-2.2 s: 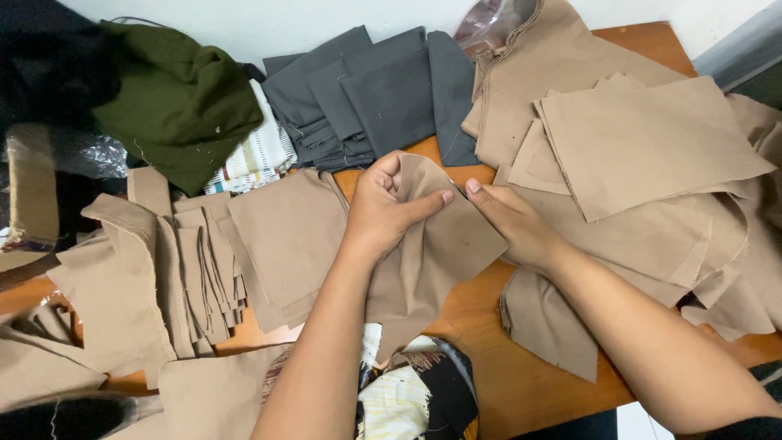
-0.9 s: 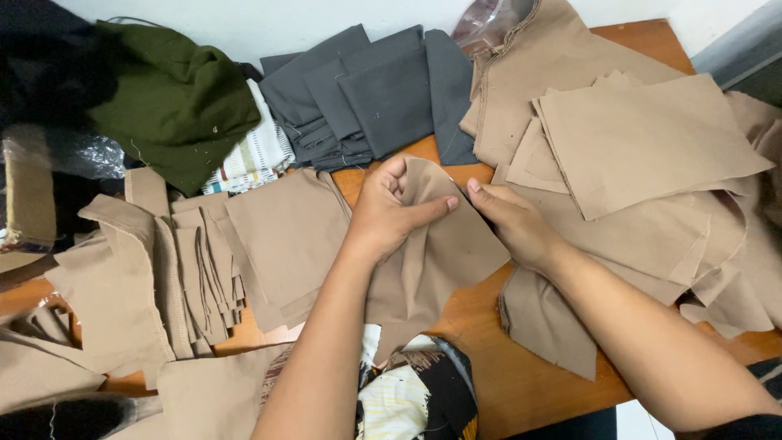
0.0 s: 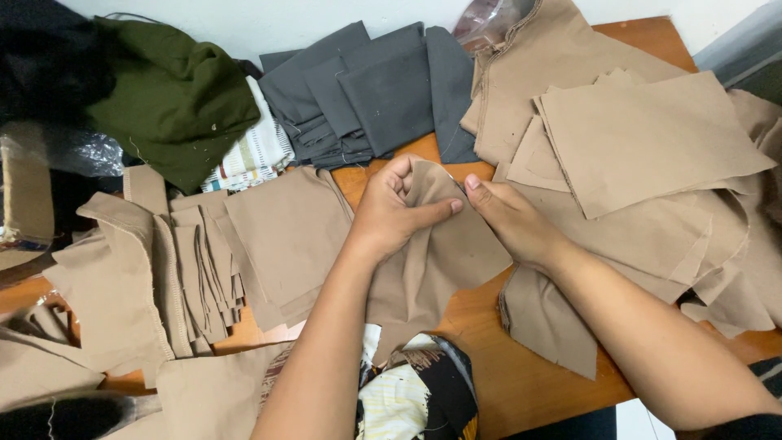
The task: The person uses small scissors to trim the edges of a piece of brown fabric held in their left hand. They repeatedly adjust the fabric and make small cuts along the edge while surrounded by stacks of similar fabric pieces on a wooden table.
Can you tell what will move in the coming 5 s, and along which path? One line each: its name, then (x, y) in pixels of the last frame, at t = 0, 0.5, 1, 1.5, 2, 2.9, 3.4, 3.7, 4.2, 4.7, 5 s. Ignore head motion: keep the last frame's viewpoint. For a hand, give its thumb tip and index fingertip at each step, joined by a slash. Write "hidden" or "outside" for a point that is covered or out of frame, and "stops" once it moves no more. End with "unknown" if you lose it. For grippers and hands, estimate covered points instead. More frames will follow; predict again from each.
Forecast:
small black thread scissors: (472, 203) (465, 196) (476, 203) (476, 205) (477, 207) (464, 194) (477, 201) (476, 208) (476, 213) stops
left hand: (456, 206)/(441, 178) (453, 200)/(439, 176) (452, 187)/(442, 174) (457, 199)/(447, 177) (457, 204)/(449, 181) (456, 204)/(449, 182) (446, 193)/(444, 182) (449, 202)/(449, 194) (453, 206)/(453, 197) stops
right hand: (473, 179)/(447, 212) (469, 172)/(452, 216) (479, 177)/(456, 214) (473, 182)/(455, 216) (470, 179)/(455, 217) (474, 182)/(447, 214) (468, 171)/(462, 221) (468, 178)/(477, 222) (464, 183)/(476, 228) (457, 179)/(463, 233) (461, 182)/(447, 229)

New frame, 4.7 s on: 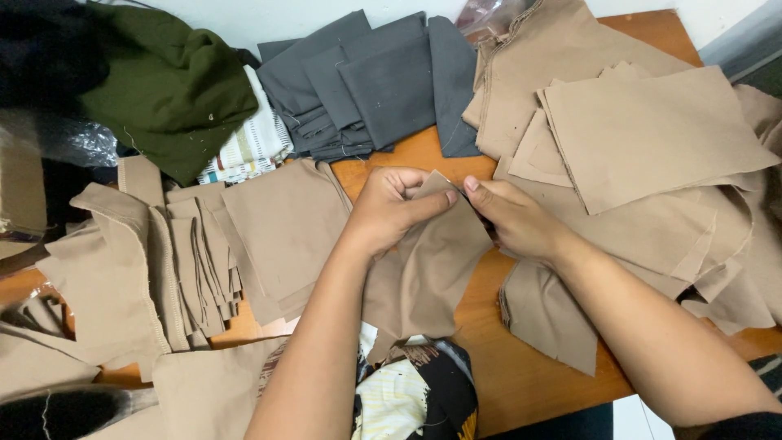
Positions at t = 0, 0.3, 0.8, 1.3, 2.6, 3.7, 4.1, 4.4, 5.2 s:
brown fabric piece: (424, 259) (424, 260) (423, 260) (428, 265) (428, 265) (429, 253) (431, 259) (438, 263) (441, 262)
small black thread scissors: (478, 211) (478, 212) (474, 209) (475, 206) (469, 203) (487, 179) (556, 137) (518, 158) (537, 135)
left hand: (452, 202)/(451, 194) (453, 202)/(450, 194) (454, 201)/(450, 194) (459, 208)/(454, 195) (457, 205)/(452, 194) (417, 158)/(427, 169) (450, 216)/(441, 162) (454, 219)/(434, 153) (460, 218)/(439, 152)
right hand: (459, 173)/(465, 227) (463, 176)/(448, 223) (466, 171)/(468, 220) (465, 175)/(481, 225) (468, 171)/(456, 216) (444, 207)/(458, 187) (527, 129)/(515, 132) (487, 159)/(480, 158) (511, 139)/(493, 154)

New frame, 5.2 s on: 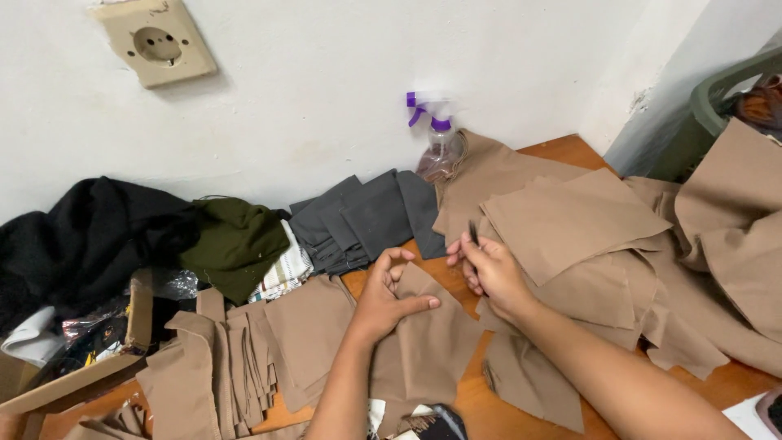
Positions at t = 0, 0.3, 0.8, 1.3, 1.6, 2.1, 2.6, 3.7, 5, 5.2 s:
small black thread scissors: (474, 237) (476, 238) (458, 265) (458, 274) (455, 284) (446, 280) (445, 282) (453, 284) (464, 253) (457, 271)
left hand: (432, 302)/(411, 258) (418, 287)/(393, 252) (396, 264)/(398, 267) (431, 287)/(408, 278) (430, 286)/(404, 279) (429, 287)/(402, 279) (431, 288)/(405, 279) (431, 288)/(404, 281) (427, 282)/(395, 274) (439, 299)/(408, 279)
right hand: (456, 242)/(448, 254) (455, 246)/(452, 249) (433, 283)/(435, 275) (449, 249)/(443, 278) (442, 268)/(447, 298) (437, 267)/(447, 302) (437, 269)/(441, 305) (442, 262)/(442, 296) (441, 263)/(442, 257) (429, 291)/(432, 274)

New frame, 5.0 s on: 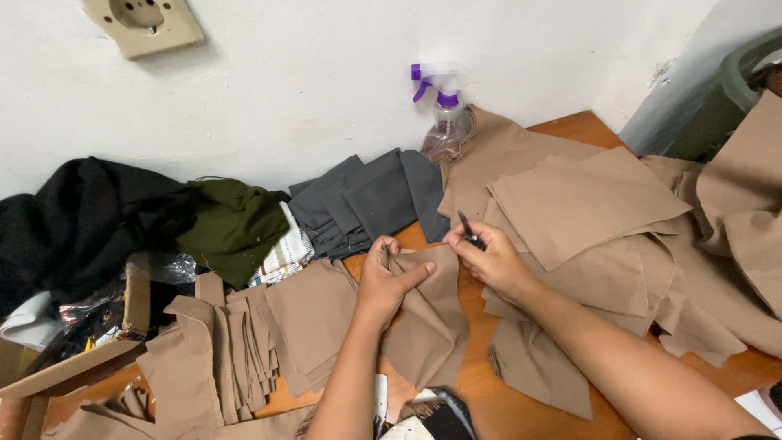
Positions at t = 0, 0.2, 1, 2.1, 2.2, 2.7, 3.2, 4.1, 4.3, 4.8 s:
brown fabric piece: (425, 312) (428, 323) (425, 316) (414, 318) (415, 319) (415, 319) (416, 319) (415, 318) (423, 309) (440, 246)
small black thread scissors: (472, 236) (464, 255) (471, 239) (460, 267) (460, 268) (458, 270) (457, 270) (454, 256) (473, 256) (498, 216)
left hand: (433, 267)/(399, 258) (445, 284)/(412, 263) (435, 276)/(400, 259) (428, 275)/(394, 256) (429, 276)/(395, 256) (428, 275)/(395, 257) (428, 275)/(396, 257) (426, 272)/(394, 256) (408, 256)/(381, 245) (364, 229)/(388, 236)
right hand: (447, 247)/(448, 241) (434, 275)/(437, 258) (453, 235)/(450, 246) (447, 254)/(463, 281) (447, 255)/(464, 281) (446, 256)/(467, 279) (445, 256)/(465, 278) (448, 241)/(465, 268) (455, 229)/(461, 254) (466, 223)/(493, 226)

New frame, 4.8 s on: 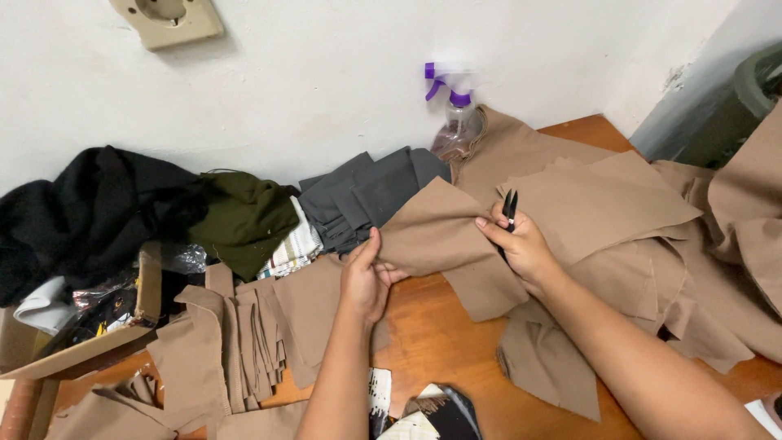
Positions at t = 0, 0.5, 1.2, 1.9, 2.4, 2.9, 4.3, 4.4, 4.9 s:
brown fabric piece: (450, 244) (440, 244) (373, 261) (400, 280) (409, 296) (414, 309) (430, 310) stops
small black thread scissors: (508, 216) (506, 216) (454, 301) (474, 254) (490, 263) (472, 267) stops
left hand: (375, 225)/(398, 233) (385, 234)/(387, 250) (317, 246)/(326, 274) (357, 227)/(343, 223) (348, 245)/(350, 248) (399, 260)/(397, 272) (392, 245)/(398, 253) (399, 250)/(400, 250) (425, 270)/(425, 269)
right hand: (476, 223)/(503, 226) (473, 223)/(500, 228) (421, 305)/(456, 308) (465, 274)/(475, 273) (484, 287)/(495, 267) (449, 289)/(474, 280) (438, 294)/(471, 284) (438, 294)/(472, 283) (446, 275)/(468, 279)

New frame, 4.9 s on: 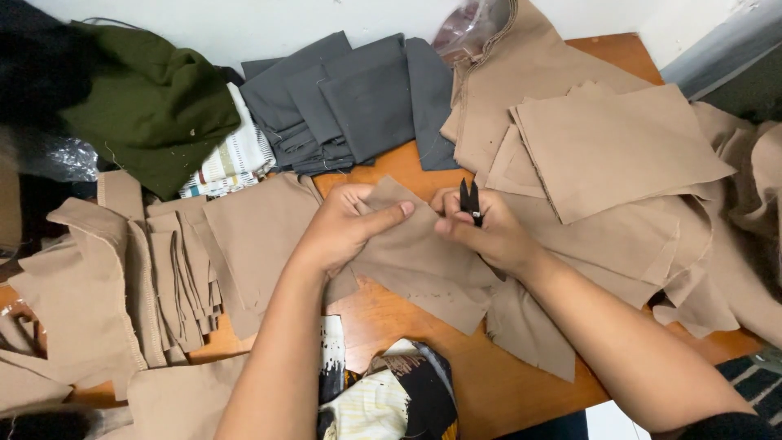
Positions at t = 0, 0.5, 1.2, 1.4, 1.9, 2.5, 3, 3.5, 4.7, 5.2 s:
small black thread scissors: (472, 209) (441, 222) (439, 215) (438, 217) (438, 215) (437, 214) (434, 213) (443, 221) (445, 214) (439, 202)
right hand: (444, 218)/(472, 226) (442, 198)/(435, 237) (444, 203)/(418, 235) (441, 202)/(415, 235) (449, 205)/(424, 234) (447, 201)/(431, 239) (440, 201)/(433, 241) (434, 195)/(413, 232) (453, 197)/(432, 230) (453, 197)/(430, 232)

